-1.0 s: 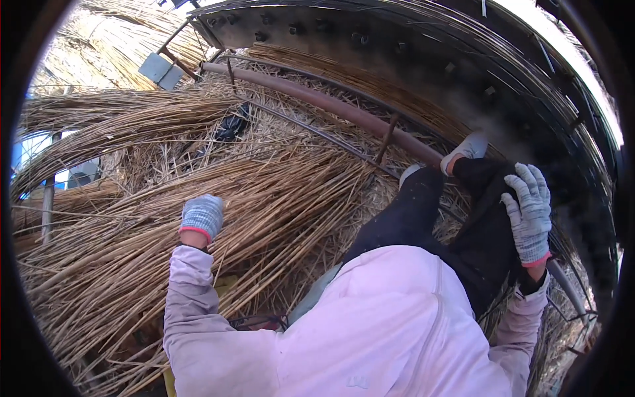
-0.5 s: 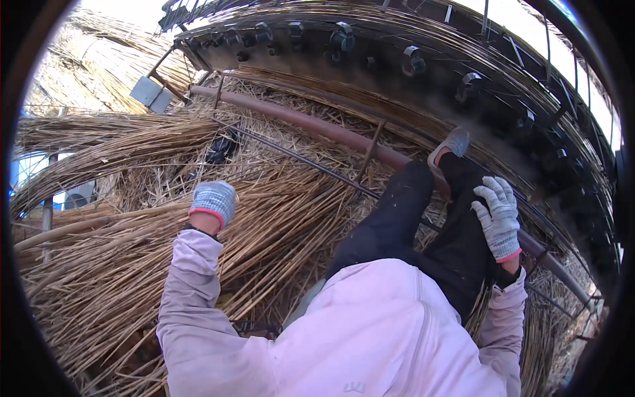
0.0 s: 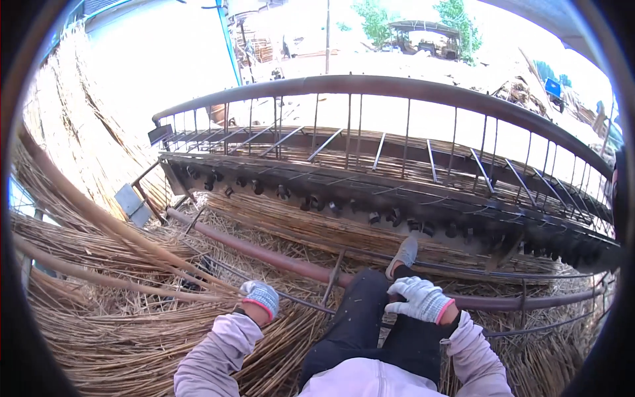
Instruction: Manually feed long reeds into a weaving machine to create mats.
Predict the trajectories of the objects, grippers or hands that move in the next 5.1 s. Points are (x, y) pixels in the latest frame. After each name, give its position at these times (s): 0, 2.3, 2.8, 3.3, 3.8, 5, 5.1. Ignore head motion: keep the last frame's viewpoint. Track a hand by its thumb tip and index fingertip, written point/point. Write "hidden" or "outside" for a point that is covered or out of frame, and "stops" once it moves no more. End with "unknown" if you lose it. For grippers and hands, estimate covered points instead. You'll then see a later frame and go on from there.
small bunch of long reeds: (203, 278) (336, 294) (286, 262) (312, 218) (312, 210) (310, 194) (309, 188)
left hand: (270, 305)/(267, 302) (351, 273)/(376, 276) (210, 212)/(217, 217) (261, 182)/(269, 186) (245, 174)/(254, 178) (225, 171)/(240, 171) (223, 174)/(238, 172)
right hand: (389, 309)/(394, 293) (493, 300)/(475, 301) unknown

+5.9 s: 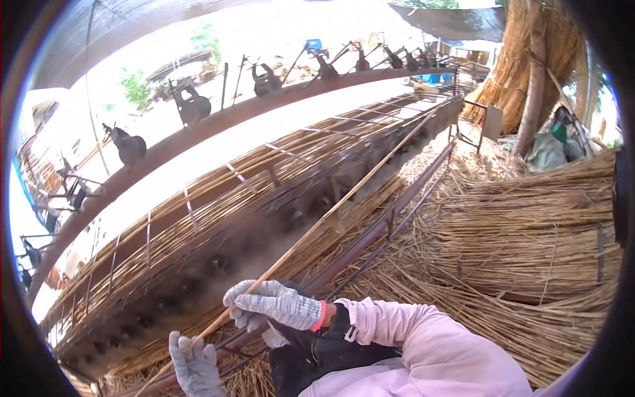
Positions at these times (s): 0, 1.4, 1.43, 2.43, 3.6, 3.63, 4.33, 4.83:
single long reed: (283, 260) (300, 132) (299, 134) (287, 136) hidden hidden hidden hidden
left hand: (168, 354)/(172, 337) (306, 372)/(305, 367) (309, 374)/(307, 369) (307, 374)/(305, 369) (280, 374)/(270, 368) (280, 373)/(269, 368) (277, 384)/(256, 376) (263, 381)/(254, 374)
right hand: (243, 296)/(231, 296) (309, 141)/(313, 124) (308, 146)/(310, 127) (305, 144)/(302, 139) (286, 326)/(273, 296) (286, 327)/(274, 297) (300, 334)/(291, 309) (306, 318)/(290, 293)

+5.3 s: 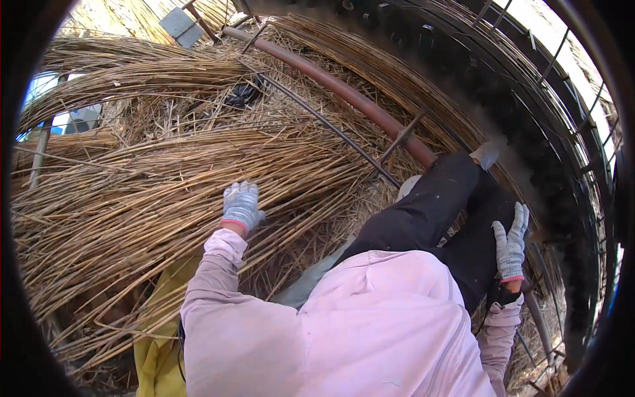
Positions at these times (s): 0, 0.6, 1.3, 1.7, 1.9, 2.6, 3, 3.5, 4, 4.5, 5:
small bunch of long reeds: hidden (230, 213) (248, 229) (172, 133) (163, 129) (448, 22) (539, 84) hidden hidden (506, 394) (525, 169)
left hand: (263, 212)/(252, 189) (229, 230)/(228, 226) (253, 256)/(241, 236) (229, 152)/(230, 140) (239, 148)/(239, 137) (427, 101)/(423, 88) (510, 183)/(534, 183) (451, 103)/(480, 102) (465, 124)/(486, 126) (434, 176)/(451, 176) (538, 263)/(565, 180)
right hand: (500, 225)/(520, 203) (516, 230)/(539, 208) (517, 232)/(543, 207) (515, 231)/(542, 206) (514, 232)/(541, 207) (427, 164)/(456, 107) (441, 121)/(434, 117) unknown

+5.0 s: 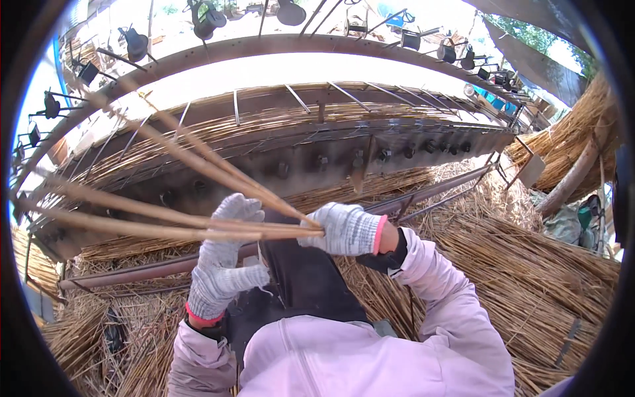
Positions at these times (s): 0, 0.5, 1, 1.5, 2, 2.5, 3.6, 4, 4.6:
small bunch of long reeds: (238, 213) (176, 268) (273, 253) (240, 229) (304, 228) (360, 205) (396, 132) (369, 109) (292, 82)
left hand: (260, 274)/(233, 198) (96, 232)/(107, 211) (50, 253)/(52, 233) (134, 184)/(164, 150) (191, 237)/(205, 227) (221, 267)/(227, 261) (366, 129)/(373, 130) (125, 142)/(141, 152) (166, 225)/(172, 221)
right hand: (307, 243)/(307, 235) (274, 293)/(266, 279) (467, 229)/(468, 222) (307, 258)/(301, 226) (345, 224)/(347, 215) (379, 196)/(380, 183) (423, 125)/(425, 117) (428, 109)/(429, 99) (352, 185)/(349, 179)

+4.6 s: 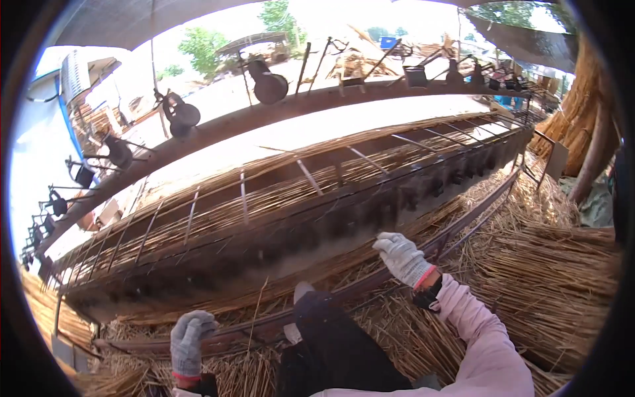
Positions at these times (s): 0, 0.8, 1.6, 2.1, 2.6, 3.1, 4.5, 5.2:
small bunch of long reeds: hidden outside hidden hidden (149, 389) (318, 277) outside (159, 286)
left hand: (195, 322)/(201, 316) outside unknown
right hand: (382, 253)/(378, 248) (323, 309)/(307, 304) (326, 304)/(308, 298) (328, 302)/(309, 297) (260, 358)/(232, 339) (332, 218)/(284, 235) (434, 291)/(425, 308) (171, 291)/(167, 294)

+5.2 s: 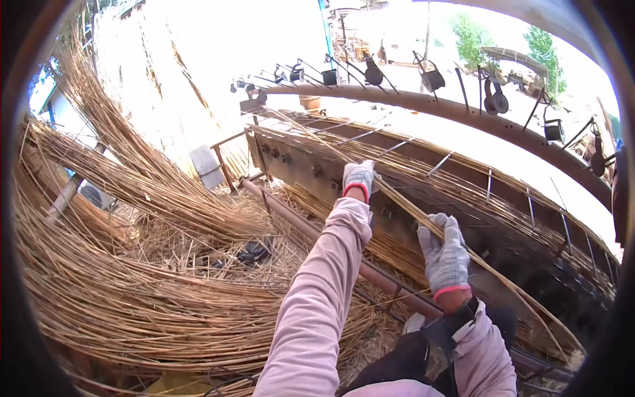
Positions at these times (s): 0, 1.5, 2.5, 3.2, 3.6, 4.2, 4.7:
small bunch of long reeds: (407, 205) (441, 153) hidden hidden hidden hidden hidden
small bunch of long reeds: hidden hidden hidden hidden hidden (260, 371) (241, 330)
left hand: (364, 161)/(363, 167) (406, 182)/(403, 183) (426, 368)/(433, 357) (434, 369)/(442, 359) (340, 335)/(336, 325) (271, 374)/(252, 374) (238, 340)/(237, 336)
right hand: (455, 223)/(445, 222) (536, 294)/(533, 285) (469, 363)/(479, 345) (454, 367)/(462, 354) (462, 364)/(469, 350) (475, 358)/(480, 342) (480, 362)/(486, 344)

